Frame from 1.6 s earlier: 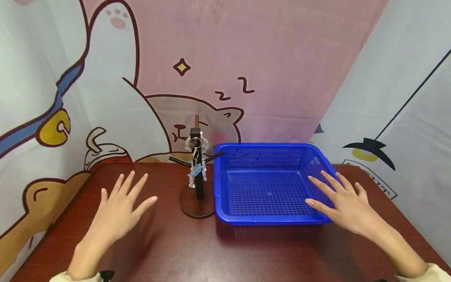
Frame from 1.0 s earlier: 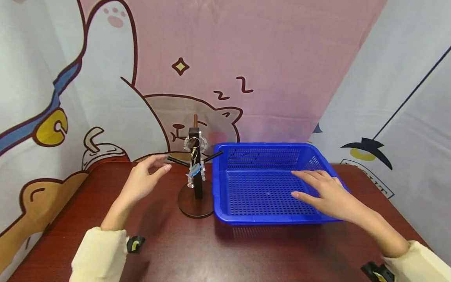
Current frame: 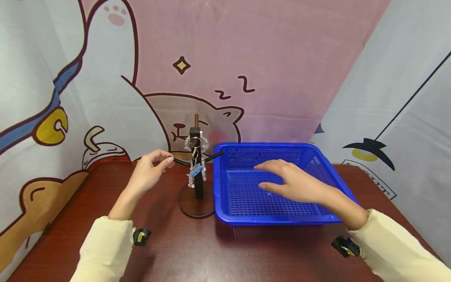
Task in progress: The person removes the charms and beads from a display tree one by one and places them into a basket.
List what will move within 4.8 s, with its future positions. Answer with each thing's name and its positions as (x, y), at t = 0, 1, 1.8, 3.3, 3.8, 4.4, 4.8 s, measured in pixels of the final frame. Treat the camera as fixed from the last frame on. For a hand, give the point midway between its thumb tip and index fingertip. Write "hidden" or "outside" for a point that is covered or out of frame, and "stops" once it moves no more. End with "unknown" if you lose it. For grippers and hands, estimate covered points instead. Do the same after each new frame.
blue charm keychain with gold ring: (196, 161) (196, 161) (196, 161) (195, 170) (219, 174) (244, 195) (244, 206)
right hand: (262, 178) (213, 156) (205, 146) (206, 154) (231, 161) (255, 188) (255, 199)

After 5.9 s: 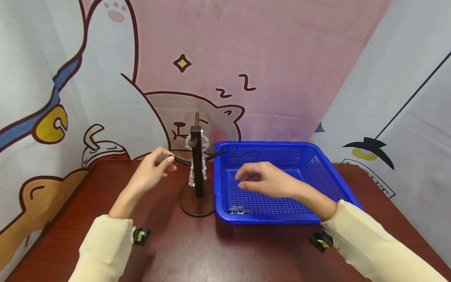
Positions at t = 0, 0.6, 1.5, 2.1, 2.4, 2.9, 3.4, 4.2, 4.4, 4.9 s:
clear bead bracelet with gold charm: (204, 169) (204, 169) (204, 169) (204, 170) (205, 169) (207, 169) (209, 164) (222, 156) (225, 156) (233, 158)
right hand: (243, 185) (226, 177) (209, 175) (209, 176) (209, 174) (212, 170) (216, 166) (230, 159) (233, 159) (242, 159)

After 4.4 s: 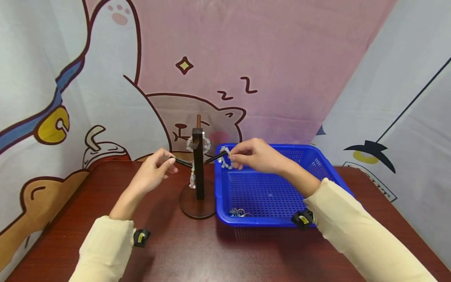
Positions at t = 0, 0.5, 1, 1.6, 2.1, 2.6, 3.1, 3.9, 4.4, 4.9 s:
clear bead bracelet with gold charm: (226, 158) (234, 160) (241, 173) (248, 199) (244, 211) stops
left hand: (179, 161) (178, 160) (178, 161) (178, 161) (178, 161) (178, 161) (178, 161) (179, 160) (179, 160) (175, 149)
right hand: (235, 161) (243, 161) (254, 172) (262, 199) (261, 200) (258, 186) (246, 175) (230, 156) stops

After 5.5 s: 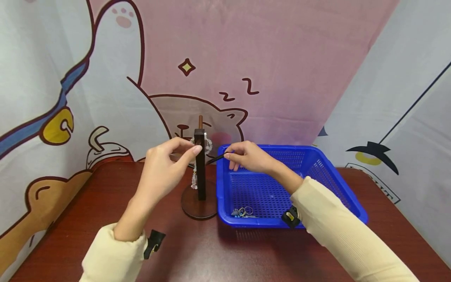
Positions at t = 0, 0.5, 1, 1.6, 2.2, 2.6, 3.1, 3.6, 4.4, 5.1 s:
left hand: (202, 148) (200, 150) (188, 148) (173, 142) (170, 133) stops
right hand: (229, 158) (229, 160) (229, 168) (220, 180) (213, 186) (208, 189) (208, 189) (213, 175) (212, 168) (211, 165)

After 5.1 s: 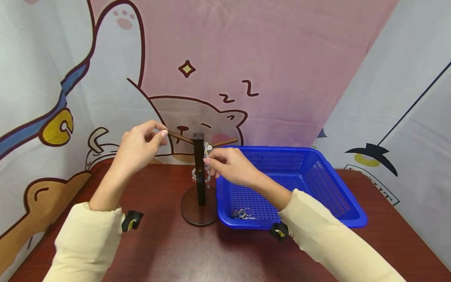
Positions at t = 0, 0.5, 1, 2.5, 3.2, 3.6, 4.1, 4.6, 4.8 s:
clear bead bracelet with white flower charm: (208, 154) (213, 153) (222, 150) (242, 152) (256, 175) (258, 193) (246, 215) stops
right hand: (211, 166) (219, 162) (229, 158) (255, 152) (269, 175) (269, 193) (266, 201) (262, 189) (260, 183)

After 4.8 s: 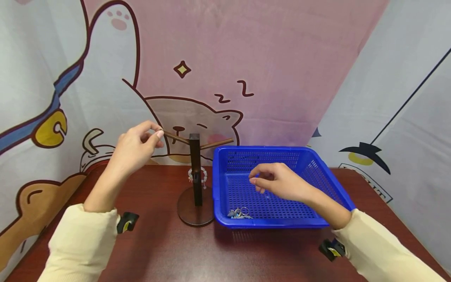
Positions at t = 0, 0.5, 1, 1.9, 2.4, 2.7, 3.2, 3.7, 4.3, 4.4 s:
left hand: (168, 132) (168, 132) (167, 132) (169, 131) (181, 156) (196, 174) (203, 181) (202, 179) (191, 179) (187, 179)
right hand: (255, 182) (246, 167) (238, 155) (235, 143) (235, 143) (235, 143) (235, 144) (237, 145) (234, 154) (233, 157)

